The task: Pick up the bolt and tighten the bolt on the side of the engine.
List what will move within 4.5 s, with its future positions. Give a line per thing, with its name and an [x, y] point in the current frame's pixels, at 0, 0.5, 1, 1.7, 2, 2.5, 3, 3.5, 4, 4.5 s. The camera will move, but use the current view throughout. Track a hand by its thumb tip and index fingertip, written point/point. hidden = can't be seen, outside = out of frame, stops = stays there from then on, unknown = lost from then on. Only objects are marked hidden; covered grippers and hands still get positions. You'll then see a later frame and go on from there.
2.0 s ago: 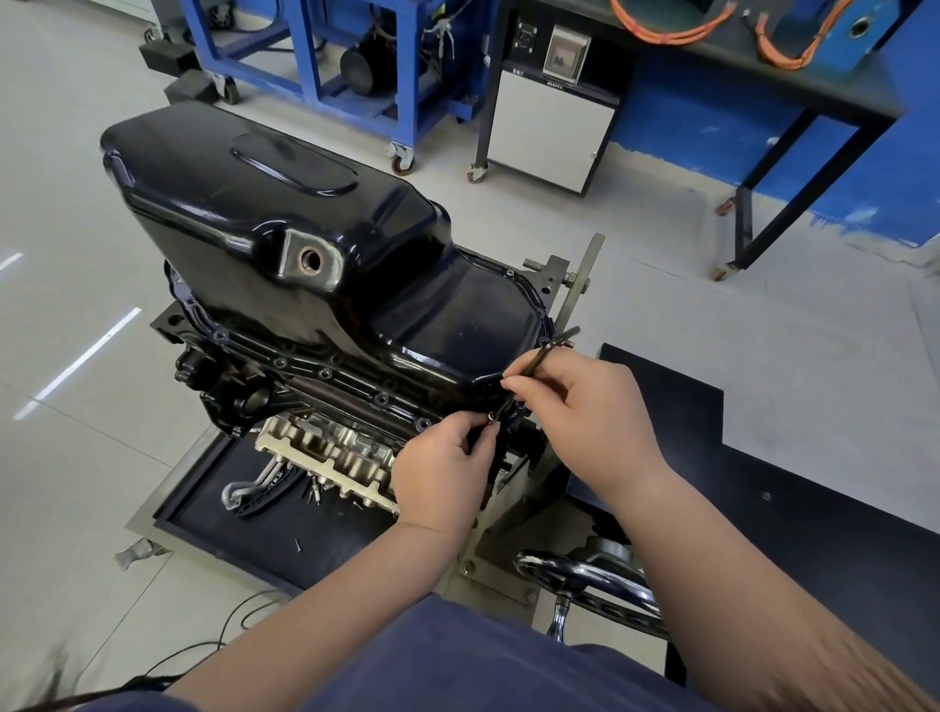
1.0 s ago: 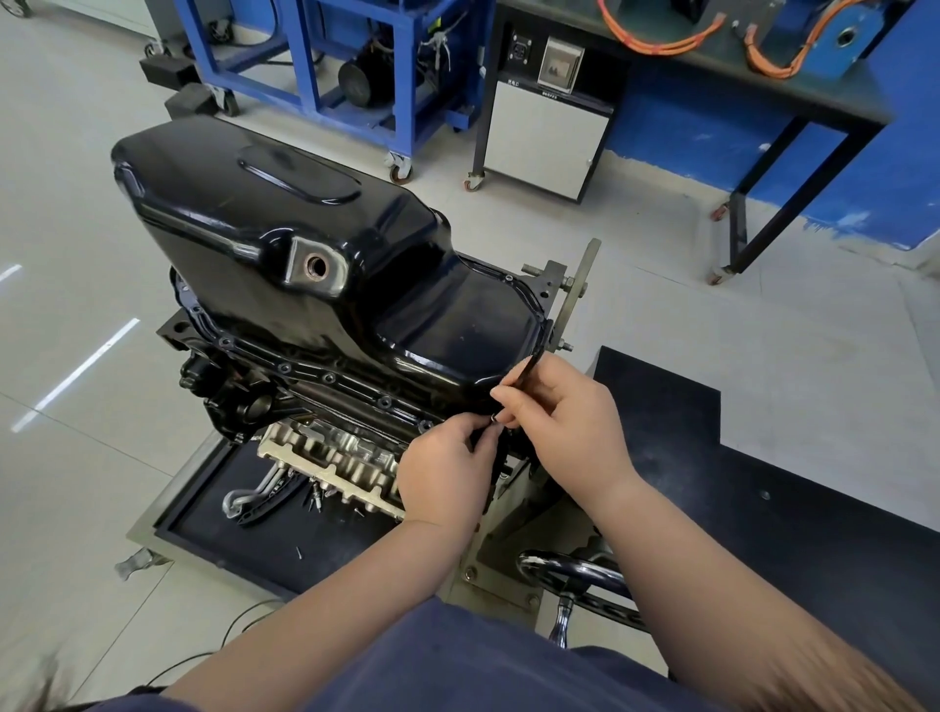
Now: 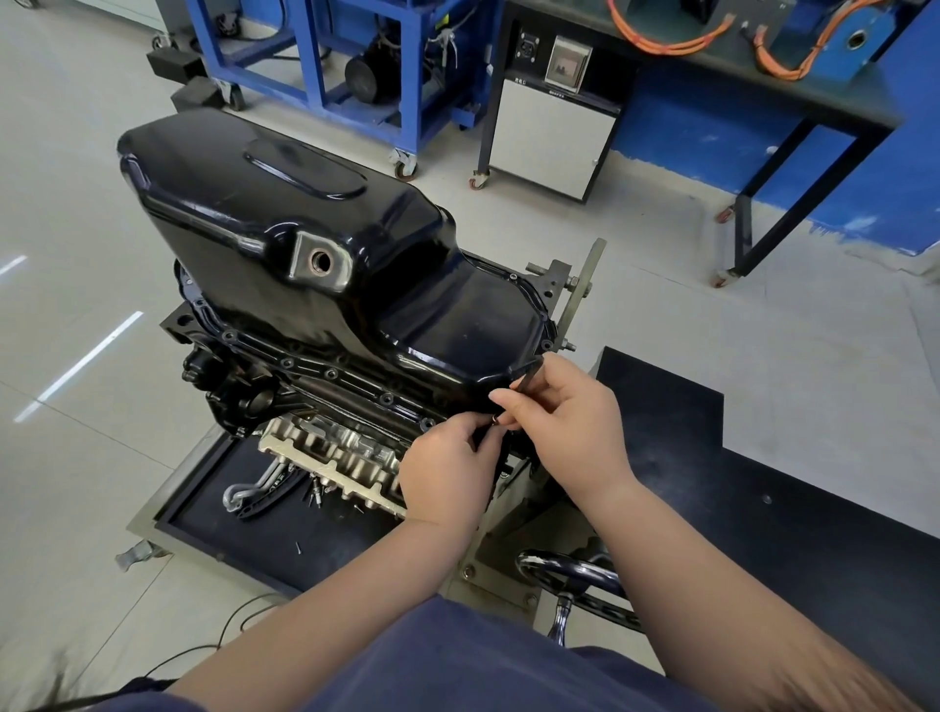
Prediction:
left hand: [501, 417]/[493, 410] [500, 417]/[495, 411] [498, 411]/[492, 434] [505, 412]/[504, 407] [511, 409]/[509, 397] [508, 409]/[511, 399] [503, 407]/[507, 399] [503, 405]/[507, 397] [506, 401]/[513, 398] [506, 397]/[513, 392]
right hand: [496, 391]/[512, 398] [503, 392]/[501, 395] [492, 392]/[506, 396] [505, 390]/[494, 370] [506, 388]/[498, 385] [515, 390]/[496, 381] [516, 393]/[492, 377] [510, 391]/[486, 372] [511, 386]/[486, 368] [507, 382]/[488, 357]

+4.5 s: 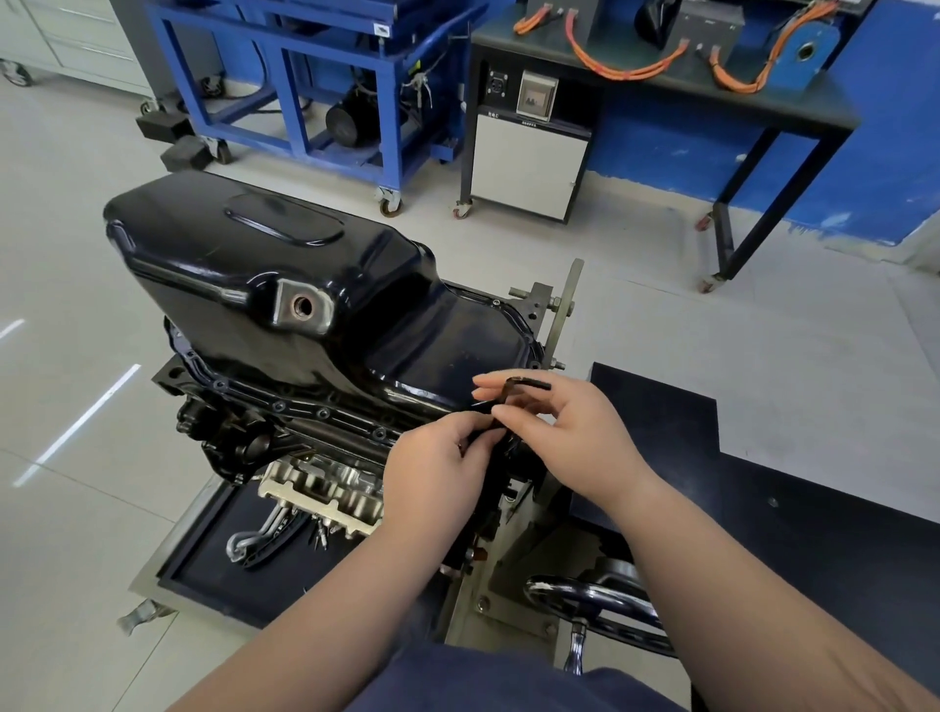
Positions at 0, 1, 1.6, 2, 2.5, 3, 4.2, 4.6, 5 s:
left hand: [496, 422]/[503, 416] [501, 423]/[491, 448] [494, 424]/[493, 446] [502, 427]/[499, 435] [507, 427]/[508, 423] stops
right hand: [495, 407]/[473, 385] [483, 405]/[476, 398] [481, 412]/[470, 402] [481, 414]/[507, 418] [487, 411]/[497, 415] [495, 411]/[481, 401] [498, 409]/[485, 399] [488, 420]/[473, 401] [499, 411]/[487, 407]

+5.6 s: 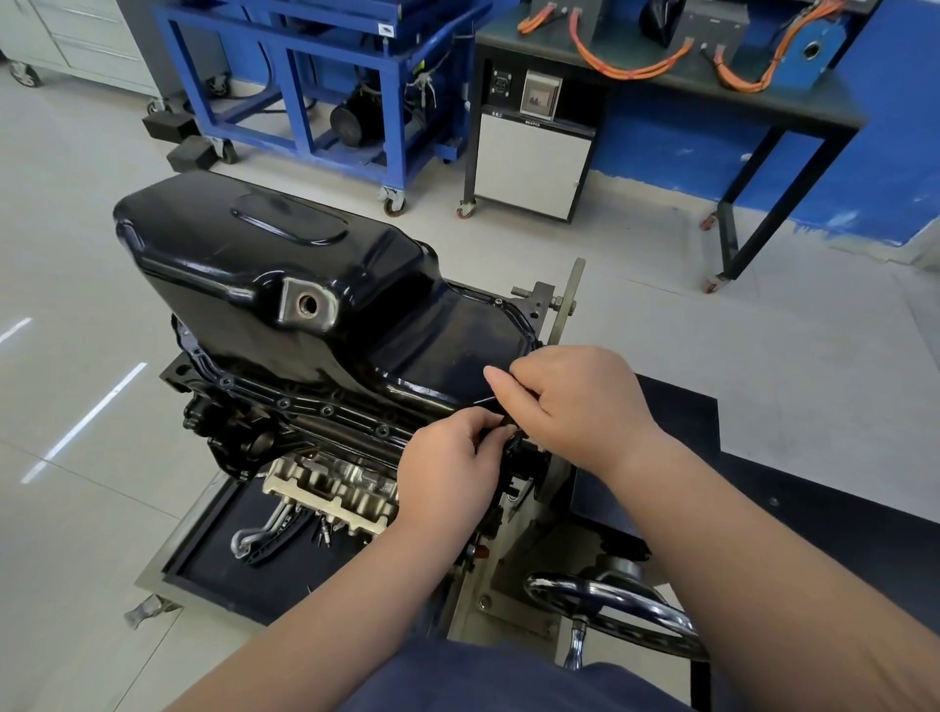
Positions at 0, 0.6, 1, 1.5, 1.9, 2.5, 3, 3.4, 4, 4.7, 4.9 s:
black L-shaped hex key: [511, 413] [520, 379] [540, 375] [522, 363] [465, 343] [317, 353] [193, 348] [170, 334] [145, 323] [135, 313] [126, 300]
small silver socket-head bolt: hidden hidden [476, 410] [463, 381] [376, 413] [184, 362] [180, 328] [190, 336] stops
left hand: [508, 417]/[510, 416] [510, 424]/[517, 417] [482, 415]/[505, 364] [467, 393]/[467, 383] [385, 427]/[371, 418] [202, 365]/[188, 362] [194, 339]/[172, 329] [206, 346]/[179, 333] [206, 349]/[189, 340] stops
right hand: [489, 363]/[541, 407] [497, 375]/[515, 402] [536, 300]/[533, 362] [529, 308]/[488, 320] [488, 286]/[453, 312] [331, 316]/[321, 338] [218, 345]/[190, 333] [203, 336]/[174, 321] [164, 321]/[156, 314] [136, 295]/[150, 299] [125, 283]/[150, 289]

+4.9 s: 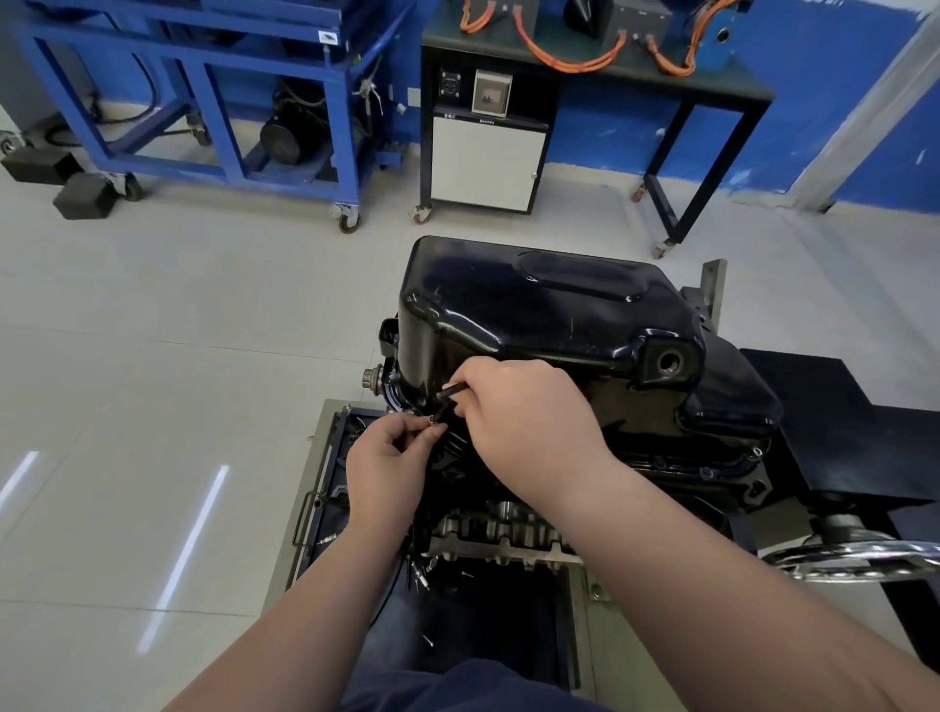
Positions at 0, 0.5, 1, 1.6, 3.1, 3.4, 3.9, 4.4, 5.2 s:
black L-shaped hex key: [445, 399] [438, 388] [455, 397] [464, 391] [452, 390] [451, 380] [456, 391] [442, 394] [444, 376]
right hand: [457, 382]/[452, 380] [444, 380]/[450, 397] [462, 394]/[446, 392] [446, 392]/[443, 399] [442, 395]/[438, 406] [430, 392]/[431, 393] [434, 398]/[429, 401] [441, 403]/[431, 391] [424, 395]/[433, 407]

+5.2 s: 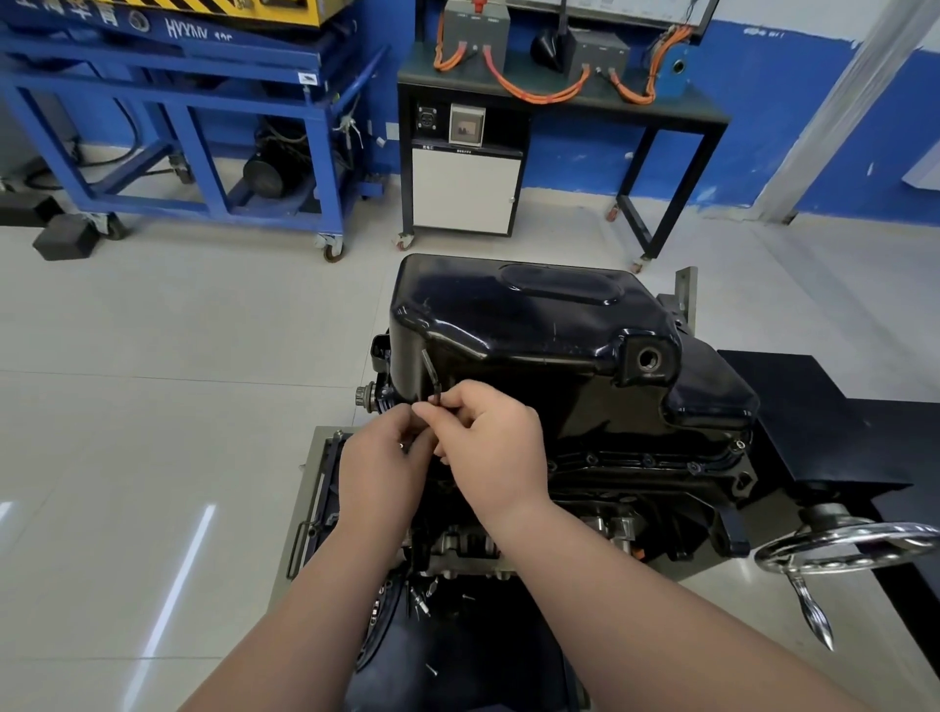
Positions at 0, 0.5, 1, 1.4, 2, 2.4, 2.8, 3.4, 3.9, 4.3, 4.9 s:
black L-shaped hex key: [436, 386] [446, 393] [435, 395] [418, 405] [447, 392] [434, 399] [423, 386] [444, 400] [442, 384] [433, 393] [427, 403]
right hand: [418, 405]/[427, 416] [419, 402]/[417, 408] [429, 407]/[422, 404] [427, 411]/[415, 392] [426, 403]/[410, 397] [421, 404]/[423, 415] [425, 405]/[420, 374] [423, 409]/[413, 388] [424, 407]/[424, 390] [424, 400]/[431, 409] [418, 404]/[423, 411]

